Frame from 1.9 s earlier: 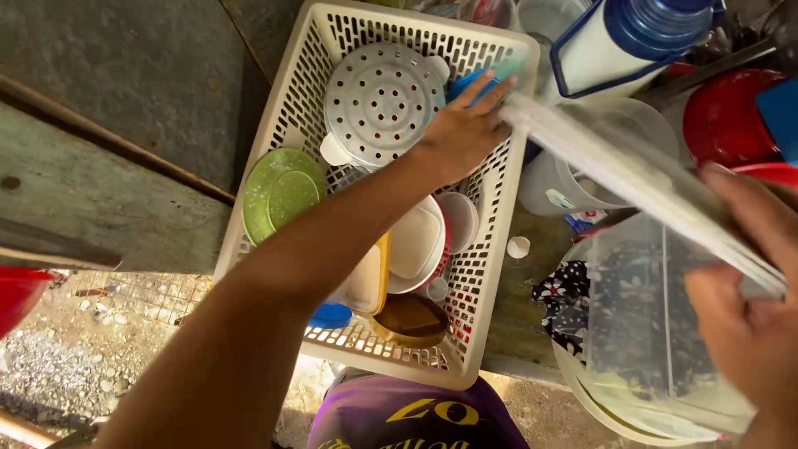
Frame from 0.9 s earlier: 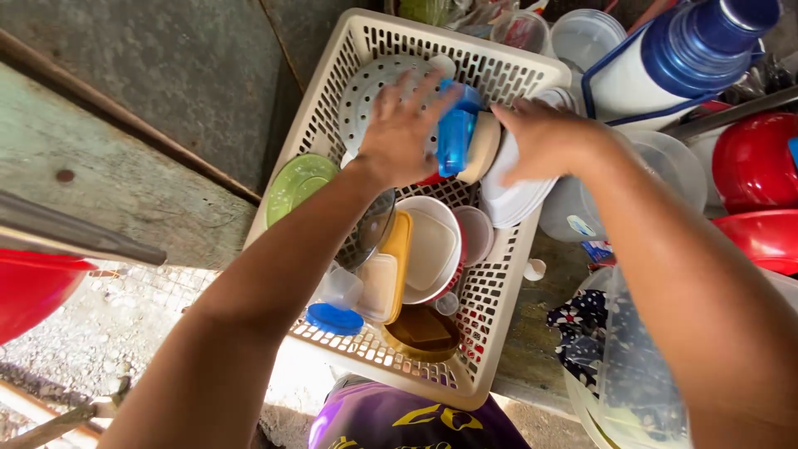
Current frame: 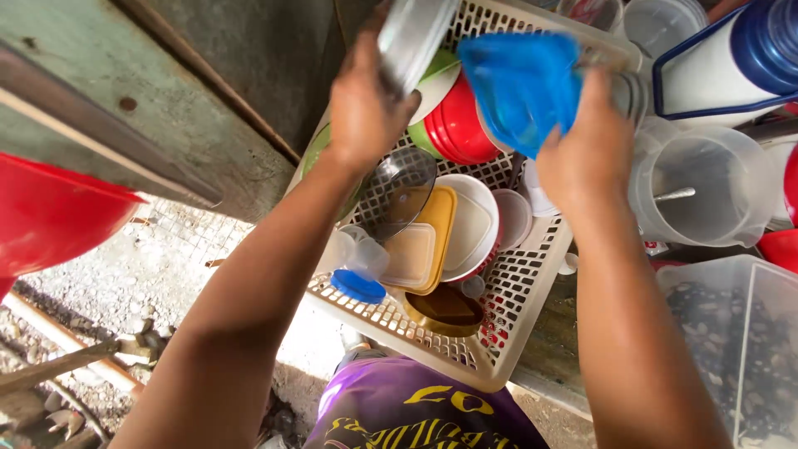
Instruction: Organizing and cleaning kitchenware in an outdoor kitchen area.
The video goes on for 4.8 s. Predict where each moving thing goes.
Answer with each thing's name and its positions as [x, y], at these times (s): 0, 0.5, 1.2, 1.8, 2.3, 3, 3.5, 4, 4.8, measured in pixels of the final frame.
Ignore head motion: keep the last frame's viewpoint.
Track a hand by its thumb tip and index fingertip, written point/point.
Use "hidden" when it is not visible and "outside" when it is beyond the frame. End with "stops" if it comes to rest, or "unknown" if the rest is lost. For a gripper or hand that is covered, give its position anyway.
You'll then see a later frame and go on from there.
stack of white plates with a floral rim: [586, 156] [586, 156] [586, 156] [586, 156] [586, 156] [586, 156] [586, 156] [563, 169] [575, 179]
perforated metal steamer pan: [415, 40] [393, 229] [361, 187] [394, 170] [396, 182] [389, 184] [387, 177] [367, 158] [367, 158]
blue rectangular plastic lid: [524, 87] [431, 302] [480, 260] stops
deep red bowl with white interior: [464, 227] [464, 227] [487, 227] [487, 75] [476, 115] [456, 90] stops
white square dish: [465, 229] hidden hidden [475, 161] [499, 227] [452, 155] [388, 205] [397, 176] [397, 176]
left hand: [414, 101]/[387, 32] [375, 298]/[349, 246] [372, 254]/[325, 206] [438, 256]/[433, 225] [395, 207]/[369, 167] [363, 212]/[344, 158] [380, 216]/[346, 168] [389, 245]/[377, 206] [711, 267]/[705, 206]
right hand: [556, 126]/[579, 72] [439, 308]/[435, 290] [512, 224]/[514, 222] [483, 118]/[459, 57] [475, 169]/[481, 121] [453, 183]/[476, 141] [383, 253]/[384, 230] [517, 131]/[540, 101] outside

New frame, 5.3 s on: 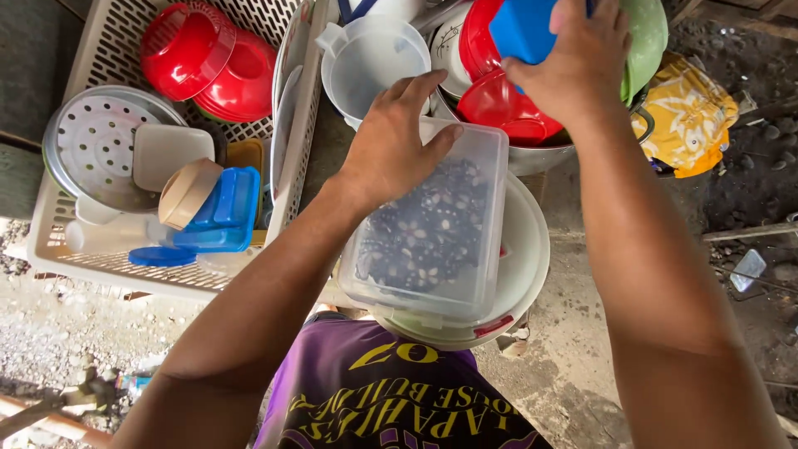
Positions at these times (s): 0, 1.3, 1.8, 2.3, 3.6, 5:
blue square plastic tub: [530, 25] [218, 223] [190, 221] [142, 249] [146, 238] [158, 262]
pale green speckled bowl: [642, 40] outside outside [239, 96] [147, 67] [147, 67]
shallow red bowl: [505, 107] [505, 107] [505, 107] [505, 107] [505, 107] [541, 90]
left hand: [453, 132]/[439, 70] [269, 246]/[164, 194] [239, 234]/[139, 192] [131, 257]/[114, 231] [187, 267]/[130, 277] [490, 87]/[481, 71]
right hand: [514, 66]/[557, 6] [588, 30]/outside [653, 18]/outside [316, 151]/[283, 71] [540, 61]/[570, 52] outside

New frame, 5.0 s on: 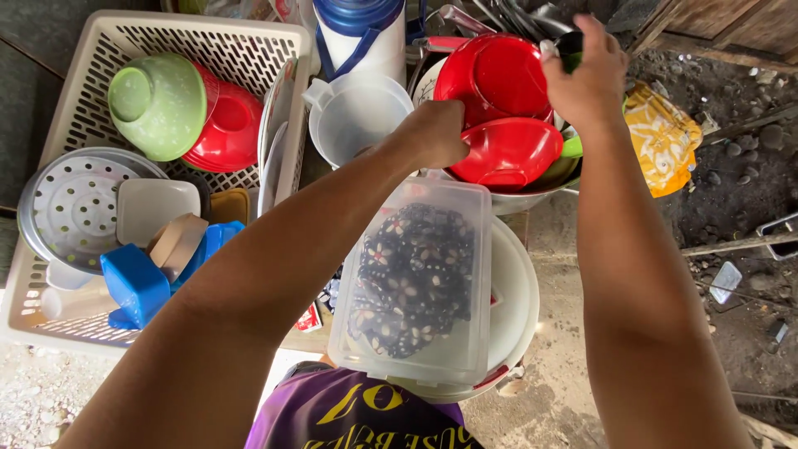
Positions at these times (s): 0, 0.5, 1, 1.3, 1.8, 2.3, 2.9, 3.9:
shallow red bowl: [505, 152] [495, 146] [485, 145] [492, 124] [172, 164] [88, 227] [177, 168] [141, 152]
large deep red bowl: [495, 81] [495, 81] [495, 81] [495, 81] [469, 144] [524, 134] [164, 156] [111, 109]
left hand: [461, 147]/[453, 132] [458, 124]/[459, 123] [461, 119]/[462, 116] [478, 89]/[470, 95] [94, 154]/[130, 142] [56, 237]/[93, 210] [192, 183]/[194, 167] [51, 312]/[68, 293]
right hand: [555, 56]/[579, 27] [518, 95]/[518, 79] [499, 110]/[503, 102] [524, 64]/[528, 69] [460, 206]/[468, 136] [524, 199]/[538, 178] [214, 223]/[162, 154] [379, 163]/[376, 156]

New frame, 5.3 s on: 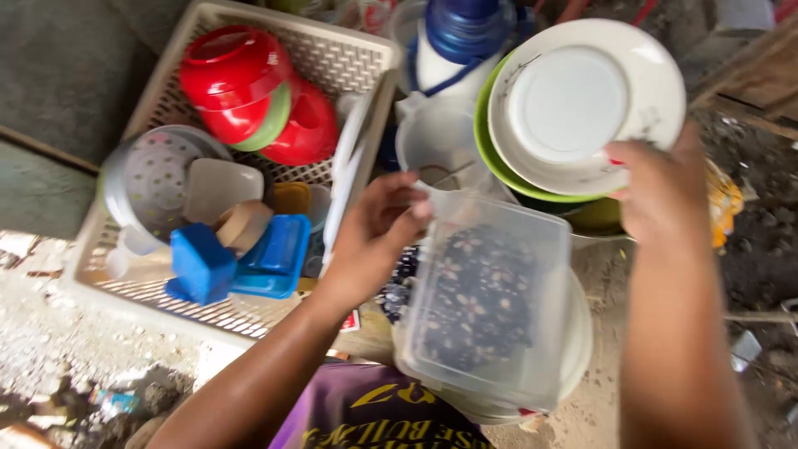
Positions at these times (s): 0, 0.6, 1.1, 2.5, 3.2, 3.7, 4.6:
stack of green and white bowls: [580, 112] [219, 236] [127, 183] [243, 192] [226, 199] [216, 215] [216, 215]
small white saucer: [571, 100] [206, 230] [219, 166] [270, 148] [199, 179] stops
stack of white plates with a green rim: hidden [499, 177] [499, 177] [499, 177] [499, 177] [526, 145] [560, 136]
left hand: [418, 212]/[413, 182] [211, 263]/[195, 219] [117, 209]/[66, 162] [257, 228]/[236, 181] [230, 236]/[217, 212] [253, 233]/[240, 217] [417, 253]/[408, 242]
right hand: [609, 148]/[638, 108] [238, 275]/[221, 178] [216, 173]/[237, 131] [283, 135]/[300, 106] [398, 184]/[390, 169] [548, 182]/[572, 187] [562, 159]/[598, 149]

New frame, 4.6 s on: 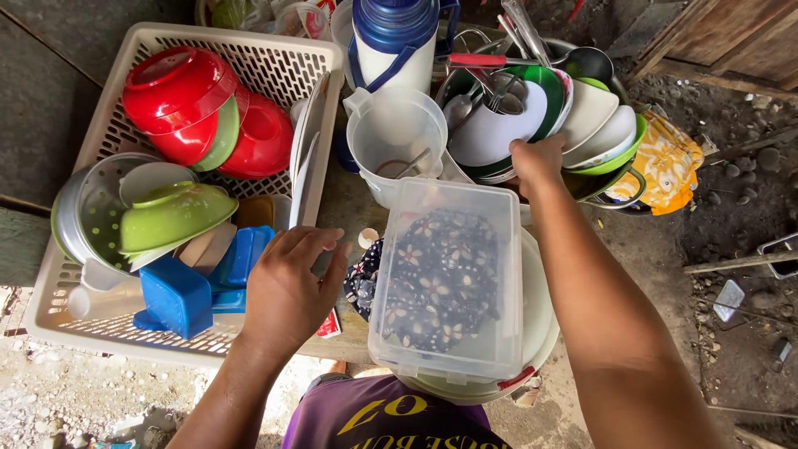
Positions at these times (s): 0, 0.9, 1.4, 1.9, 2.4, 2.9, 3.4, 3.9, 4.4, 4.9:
stack of white plates with a green rim: [505, 122] [351, 167] [228, 202] [275, 174] [249, 121] stops
clear rectangular plastic container: [449, 279] [449, 279] [449, 279] [449, 279] [449, 279] [449, 279] [449, 279] [449, 279] [449, 295] [378, 343]
left hand: [345, 250]/[335, 238] [304, 245]/[306, 235] [209, 205]/[244, 199] [290, 232]/[264, 189] [259, 221]/[255, 190] [259, 273]/[260, 250] [272, 323]/[275, 289] [464, 402]/[436, 354] [453, 387]/[389, 368] outside/[330, 428]

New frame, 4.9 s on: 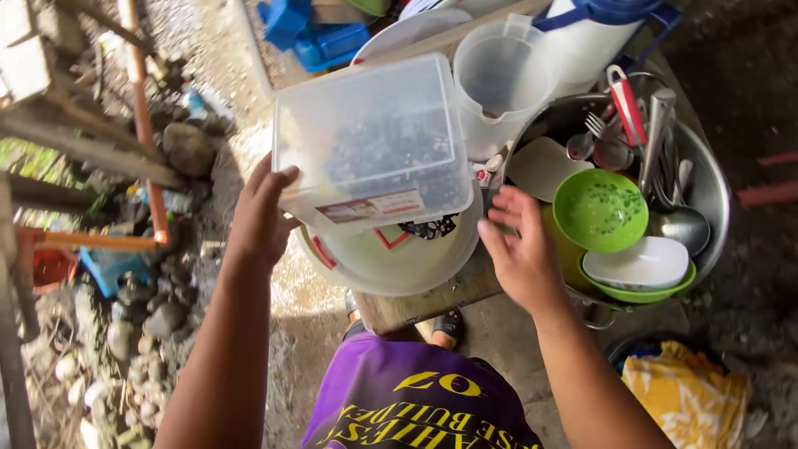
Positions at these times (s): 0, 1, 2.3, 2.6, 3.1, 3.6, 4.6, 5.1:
clear rectangular plastic container: [372, 143] [282, 191] [199, 212] [197, 219] [201, 219] [212, 220] [230, 208] [230, 207]
dark floral cloth: [405, 175] [429, 200] [448, 178] [461, 190] [454, 192] [445, 194] [426, 197] [426, 186]
round translucent lid with red handle: [393, 218] [393, 218] [393, 218] [396, 212] [393, 203] [399, 202] [384, 209] [384, 203]
left hand: [288, 175]/[288, 148] [177, 308]/[216, 259] [112, 329]/[147, 284] [107, 337]/[143, 292] [109, 336]/[145, 289] [121, 330]/[155, 288] [133, 311]/[166, 277] [131, 310]/[164, 273]
right hand: [481, 227]/[496, 194] [394, 220]/[395, 183] [439, 223]/[410, 202] [429, 237]/[417, 234] [418, 236]/[403, 214] [415, 245]/[403, 236] [371, 241]/[357, 221] [381, 238]/[371, 225]

